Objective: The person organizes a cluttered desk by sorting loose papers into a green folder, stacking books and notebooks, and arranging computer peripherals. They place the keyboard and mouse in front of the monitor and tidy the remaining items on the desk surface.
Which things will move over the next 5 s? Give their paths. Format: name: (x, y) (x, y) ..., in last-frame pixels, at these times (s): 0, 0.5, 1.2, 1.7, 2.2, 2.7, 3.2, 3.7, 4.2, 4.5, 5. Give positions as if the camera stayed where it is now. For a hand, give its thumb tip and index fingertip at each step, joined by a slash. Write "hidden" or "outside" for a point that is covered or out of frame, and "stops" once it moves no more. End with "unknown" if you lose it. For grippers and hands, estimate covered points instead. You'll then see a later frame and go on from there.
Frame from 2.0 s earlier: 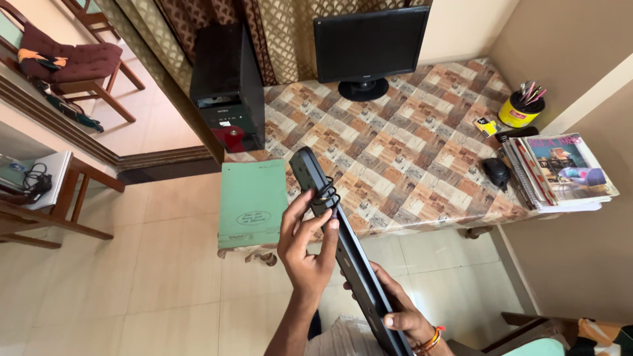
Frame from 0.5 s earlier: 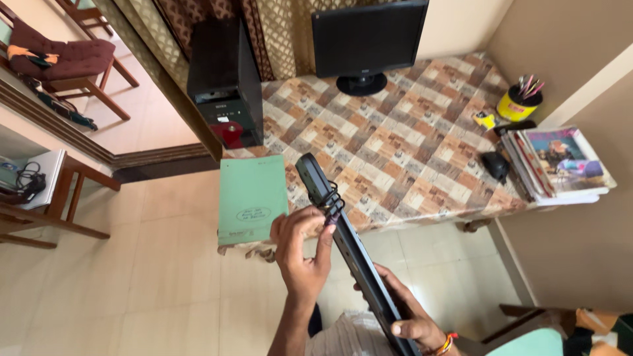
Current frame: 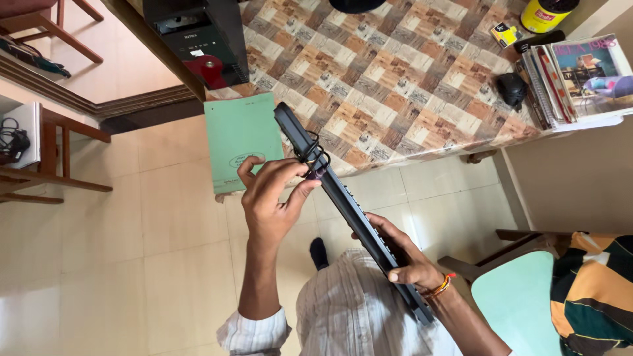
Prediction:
black keyboard: (353, 215) (350, 214) (347, 211) (339, 214) (337, 214) (339, 217) (339, 217) (336, 219) (335, 220) (333, 222) (337, 216)
left hand: (319, 181)/(302, 169) (309, 174)/(300, 167) (310, 179)/(298, 167) (294, 178)/(289, 170) (304, 179)/(291, 176) (305, 180)/(295, 175) (304, 184)/(292, 170) (300, 189)/(286, 173) (300, 196)/(288, 171) (296, 196)/(290, 177) (306, 186)/(289, 178)
right hand: (391, 279)/(362, 217) (386, 273)/(358, 214) (384, 272)/(356, 211) (385, 274)/(351, 214) (381, 276)/(349, 215) (379, 277)/(347, 217) (374, 277)/(348, 217) (377, 280)/(347, 220) (378, 281)/(346, 222) (378, 281)/(345, 222) (378, 276)/(347, 217)

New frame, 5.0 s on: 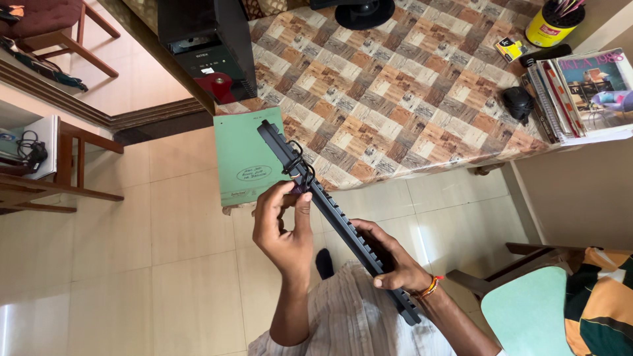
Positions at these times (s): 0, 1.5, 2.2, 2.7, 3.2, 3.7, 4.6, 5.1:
black keyboard: (338, 222) (367, 192) (411, 179) (385, 145) (377, 85) (374, 73) (376, 55) (375, 50)
left hand: (308, 193)/(290, 185) (319, 223)/(310, 201) (341, 199)/(339, 182) (327, 107)/(326, 112) (312, 126)/(334, 122) (343, 121)/(321, 102) (326, 93)/(323, 80) (338, 103)/(316, 78)
right hand: (378, 283)/(349, 224) (425, 218)/(493, 174) (524, 188)/(490, 186) (423, 159)/(394, 159) (393, 102)/(383, 105) (377, 96)/(376, 94) (368, 90)/(368, 97) (417, 84)/(434, 60)

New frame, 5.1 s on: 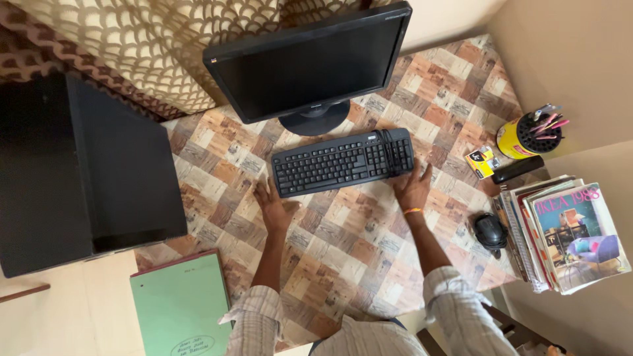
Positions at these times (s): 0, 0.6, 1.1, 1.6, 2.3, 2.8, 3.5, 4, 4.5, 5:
black computer mouse: (490, 231) (490, 231) (490, 231) (490, 231) (490, 221) (491, 225) (293, 219) (249, 186) (244, 183) (252, 183)
left hand: (299, 205)/(269, 179) (300, 204)/(272, 180) (301, 233)/(277, 216) (341, 280)/(335, 264) (381, 286)/(375, 273) (376, 287)/(369, 276) (290, 234)/(279, 221) (242, 196)/(231, 186) (239, 195)/(228, 184) (255, 282)/(262, 262)
right hand: (396, 183)/(417, 159) (397, 169)/(411, 141) (392, 242)/(406, 217) (453, 272)/(471, 257) (479, 236)/(500, 209) (477, 237)/(499, 212) (292, 235)/(294, 205) (247, 199)/(254, 173) (241, 200)/(251, 167) (310, 262)/(313, 243)

